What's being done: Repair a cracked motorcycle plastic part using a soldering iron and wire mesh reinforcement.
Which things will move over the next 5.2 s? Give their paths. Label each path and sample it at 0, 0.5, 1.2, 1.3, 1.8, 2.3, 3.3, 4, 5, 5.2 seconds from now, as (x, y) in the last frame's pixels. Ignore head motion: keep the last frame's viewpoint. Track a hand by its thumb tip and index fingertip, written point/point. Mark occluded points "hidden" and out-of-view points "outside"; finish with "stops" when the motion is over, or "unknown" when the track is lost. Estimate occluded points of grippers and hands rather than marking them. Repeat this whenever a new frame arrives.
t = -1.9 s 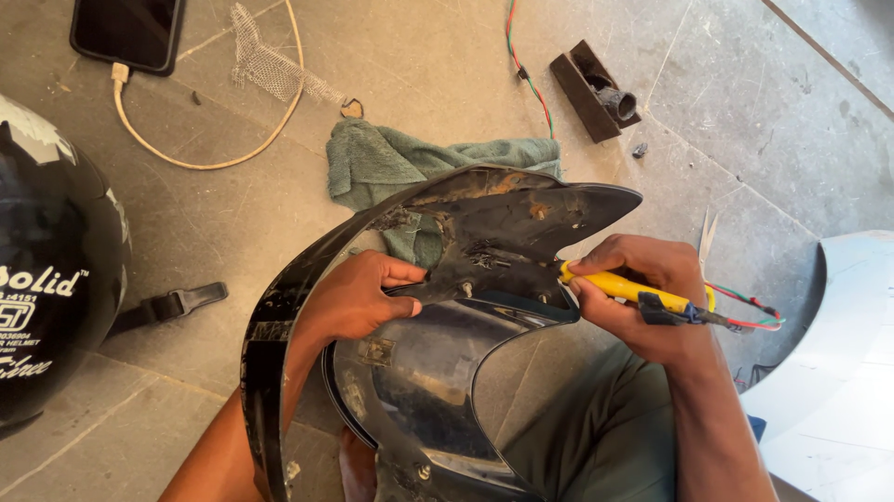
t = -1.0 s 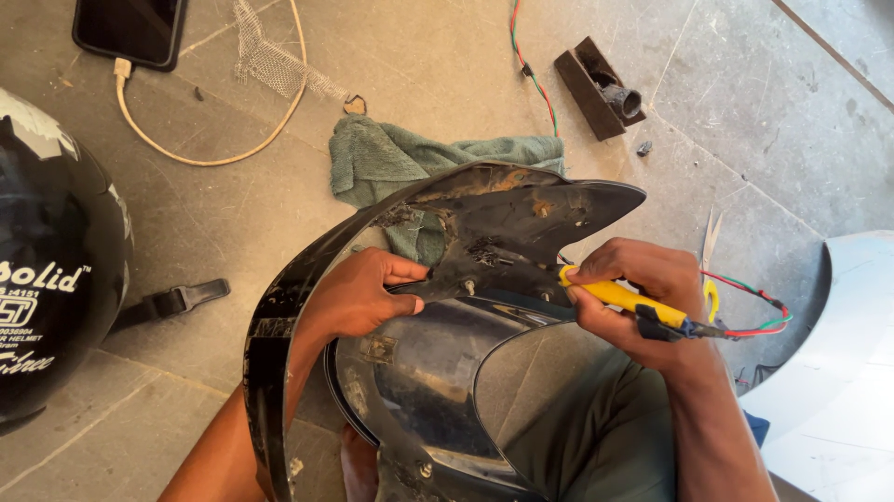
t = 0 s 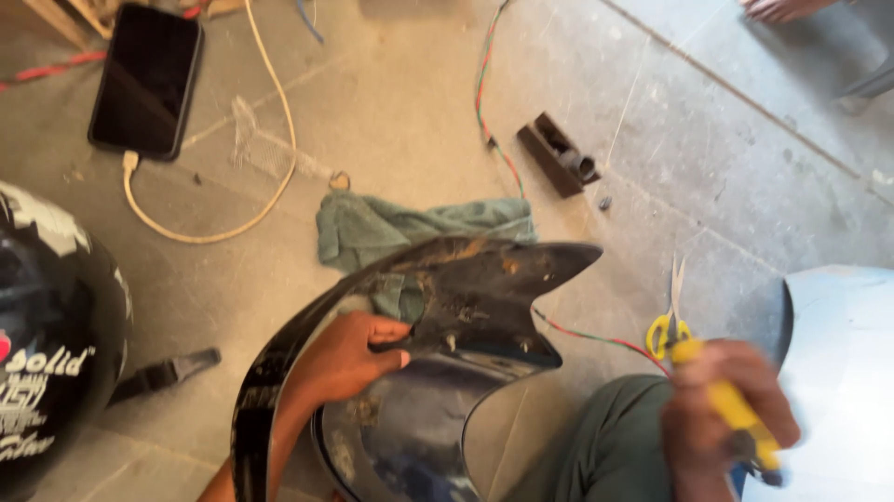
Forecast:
black plastic motorcycle fairing: (433, 356) (463, 330) (519, 328) stops
yellow soldering iron: (726, 400) (646, 189) (654, 192) stops
yellow-handled scissors: (672, 314) (672, 314) (672, 314) (681, 316) (682, 308) (684, 328) (513, 420) (503, 420) (490, 426) (492, 427)
large wire mesh piece: (265, 151) (265, 151) (265, 151) (265, 151) (314, 213) (396, 320) (482, 361) (480, 369) (468, 374) (468, 374)
left hand: (405, 358)/(404, 330) (411, 343)/(414, 321) (286, 174)/(292, 126) (287, 174)/(312, 134) (272, 172)/(283, 157) (389, 302)/(369, 263) (468, 364)/(460, 319) (466, 379)/(457, 371) (457, 384)/(433, 359) (459, 381)/(432, 354)
right hand: (700, 361)/(705, 363) (615, 192)/(614, 188) (702, 342)/(707, 337) (689, 346)/(700, 340) (671, 333)/(692, 326) (661, 354)/(694, 344) outside/(469, 408) outside/(457, 412) (482, 481)/(460, 437) (480, 482)/(461, 443)

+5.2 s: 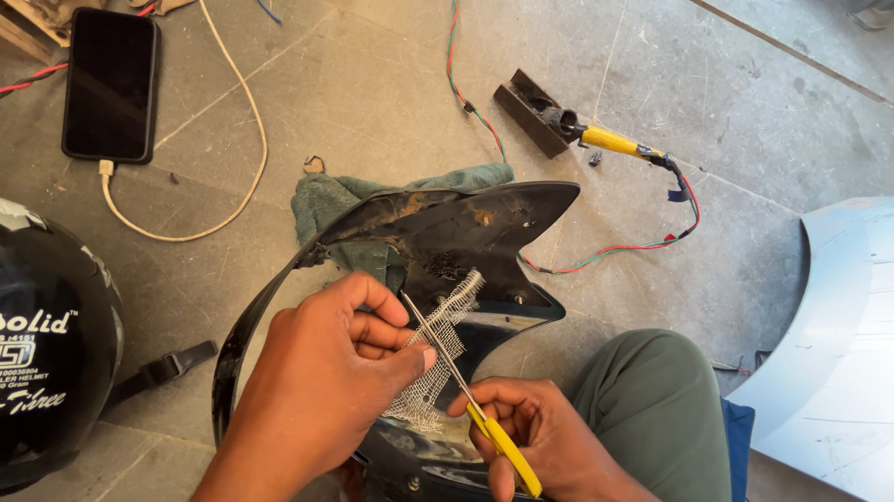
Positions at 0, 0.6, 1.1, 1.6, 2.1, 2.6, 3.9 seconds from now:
yellow-handled scissors: (471, 399) (490, 381) (490, 373) (491, 370) (494, 364) (474, 386) (491, 444)
large wire mesh piece: (437, 346) (445, 325) (452, 316) (461, 322) (461, 327) (440, 353) (365, 260)
left hand: (429, 354)/(403, 330) (454, 370)/(431, 325) (437, 332)/(429, 307) (454, 344)/(442, 333) (460, 345)/(448, 336) (415, 332)/(390, 283) (361, 272)/(344, 251)
right hand: (468, 455)/(450, 418) (492, 455)/(462, 393) (489, 441)/(463, 385) (499, 435)/(463, 376) (514, 427)/(461, 377) (479, 453)/(444, 395) outside/(461, 473)

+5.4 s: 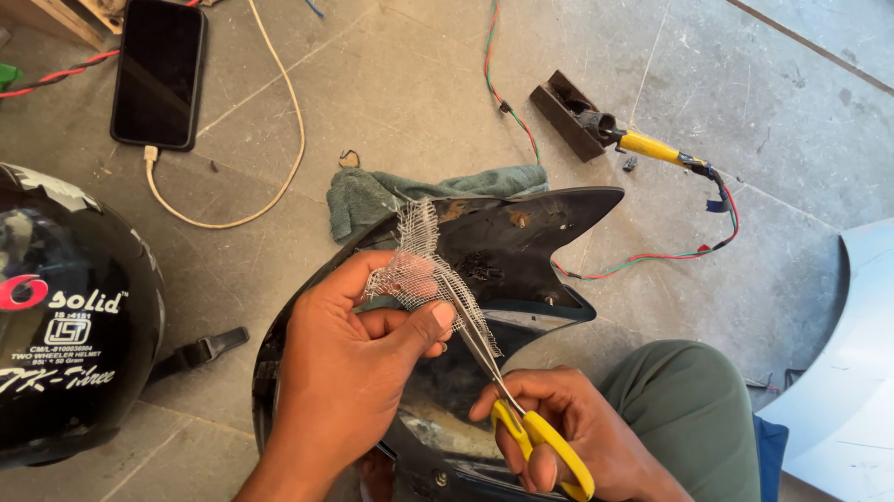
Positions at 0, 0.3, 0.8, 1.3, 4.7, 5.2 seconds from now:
yellow-handled scissors: (508, 397) (510, 396) (509, 392) (508, 395) (735, 322) (735, 322)
left hand: (450, 308)/(432, 272) (452, 310)/(438, 276) (452, 313)/(427, 260) (456, 323)/(441, 276) (378, 323)/(358, 266) (373, 310)/(348, 257)
right hand: (546, 477)/(476, 420) (532, 466)/(480, 421) (517, 452)/(490, 421) (506, 440)/(486, 422) unknown

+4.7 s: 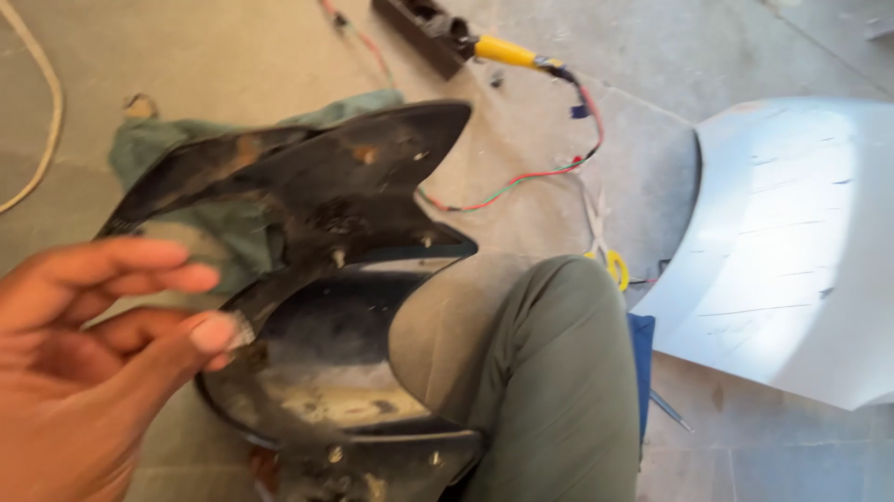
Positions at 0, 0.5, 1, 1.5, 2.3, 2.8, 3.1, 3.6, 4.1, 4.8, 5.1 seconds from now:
black plastic motorcycle fairing: (310, 273) (310, 273) (310, 273) (310, 273) (310, 273) (310, 273) (310, 273) (310, 273) (310, 273) (285, 303) (305, 295)
small wire mesh patch: (239, 330) (238, 327) (321, 354) (352, 344) (357, 304) (350, 316) (347, 313) (347, 312) (348, 305) (366, 224) (377, 221)
left hand: (217, 321)/(173, 253) (208, 306)/(156, 243) (305, 359)/(290, 265) (196, 334)/(183, 240) (279, 312)/(289, 289) (338, 314)/(344, 305) (339, 311)/(346, 303) (340, 312)/(341, 293) (345, 297)/(343, 266) (320, 244)/(298, 211) (339, 216)/(326, 238)

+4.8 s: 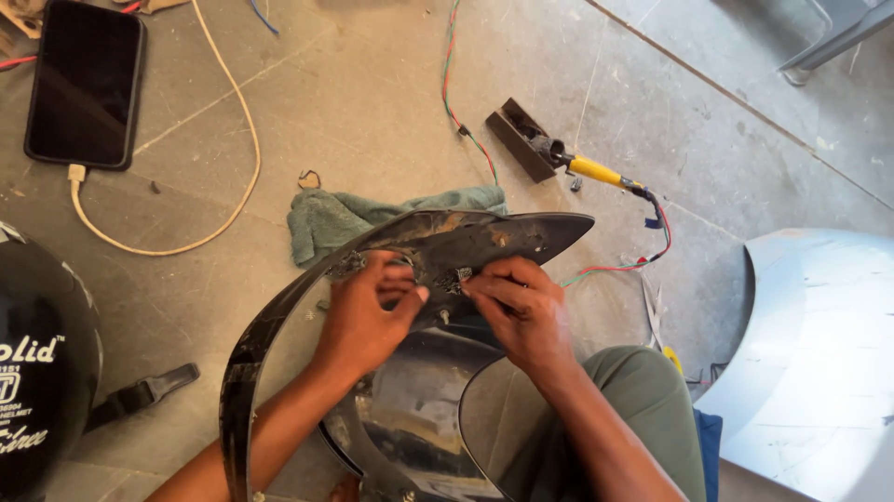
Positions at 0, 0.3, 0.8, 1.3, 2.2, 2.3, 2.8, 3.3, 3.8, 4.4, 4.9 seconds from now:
black plastic motorcycle fairing: (426, 325) (428, 325) (434, 343) (442, 345) (438, 346) (438, 345) (441, 340) (431, 341) (431, 341) (430, 338) (434, 334)
small wire mesh patch: (464, 276) (467, 274) (455, 298) (446, 295) (447, 300) (445, 301) (448, 294) stops
left hand: (418, 289)/(402, 259) (431, 268)/(414, 286) (421, 273)/(407, 277) (431, 290)/(402, 281) (437, 291)/(406, 290) (437, 294)/(409, 292) (438, 292)/(407, 295) (441, 287)/(414, 293) (441, 285)/(410, 297) (436, 286)/(410, 289) (436, 289)/(404, 292)
right hand: (473, 292)/(470, 283) (478, 289)/(476, 278) (468, 313)/(463, 300) (456, 315)/(451, 303) (447, 314)/(451, 289) (446, 316)/(450, 287) (451, 306)/(458, 289) (454, 316)/(461, 287) (458, 312)/(454, 294) (535, 272)/(531, 274) (623, 187)/(630, 192)

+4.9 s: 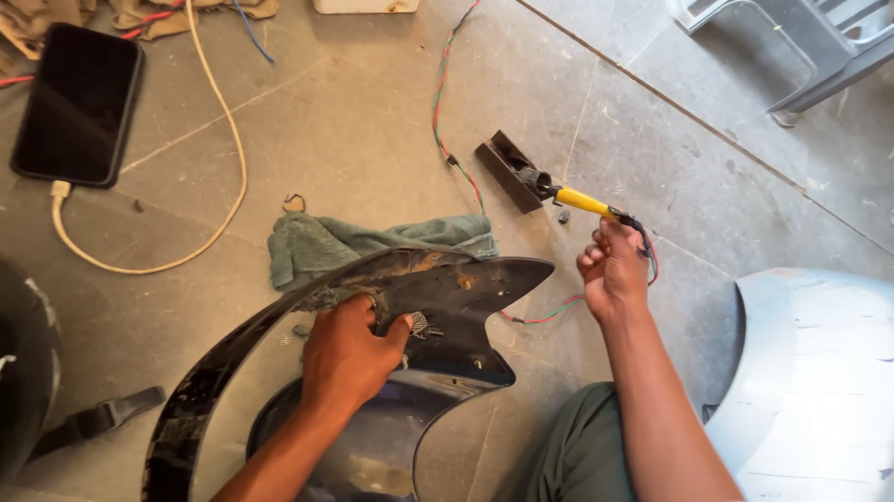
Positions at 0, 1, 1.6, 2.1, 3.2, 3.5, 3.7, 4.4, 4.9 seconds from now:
black plastic motorcycle fairing: (405, 371) (405, 370) (401, 376) (386, 378) (383, 376) (390, 372) (395, 368) (384, 373) (381, 384)
yellow soldering iron: (583, 202) (709, 378) (544, 368) (548, 354) (549, 349) (545, 349) (548, 347) (542, 358) (538, 355)
green cloth rag: (352, 243) (352, 243) (352, 243) (352, 243) (433, 228) (437, 223) (441, 218) (453, 237) (443, 243)
left hand: (411, 321)/(379, 322) (410, 321)/(379, 313) (409, 323)/(381, 313) (400, 322)/(377, 324) (376, 290)/(368, 290) (408, 295)/(387, 287) (429, 290)/(386, 279) (407, 290)/(377, 286) (408, 303)/(396, 293)
right hand: (607, 218)/(614, 222) (729, 384)/(711, 371) (528, 363)/(525, 343) (529, 354)/(524, 334) (533, 340)/(524, 327) (529, 342)/(522, 329) (534, 342)/(529, 329) (520, 352)/(510, 336) (514, 357)/(500, 341)

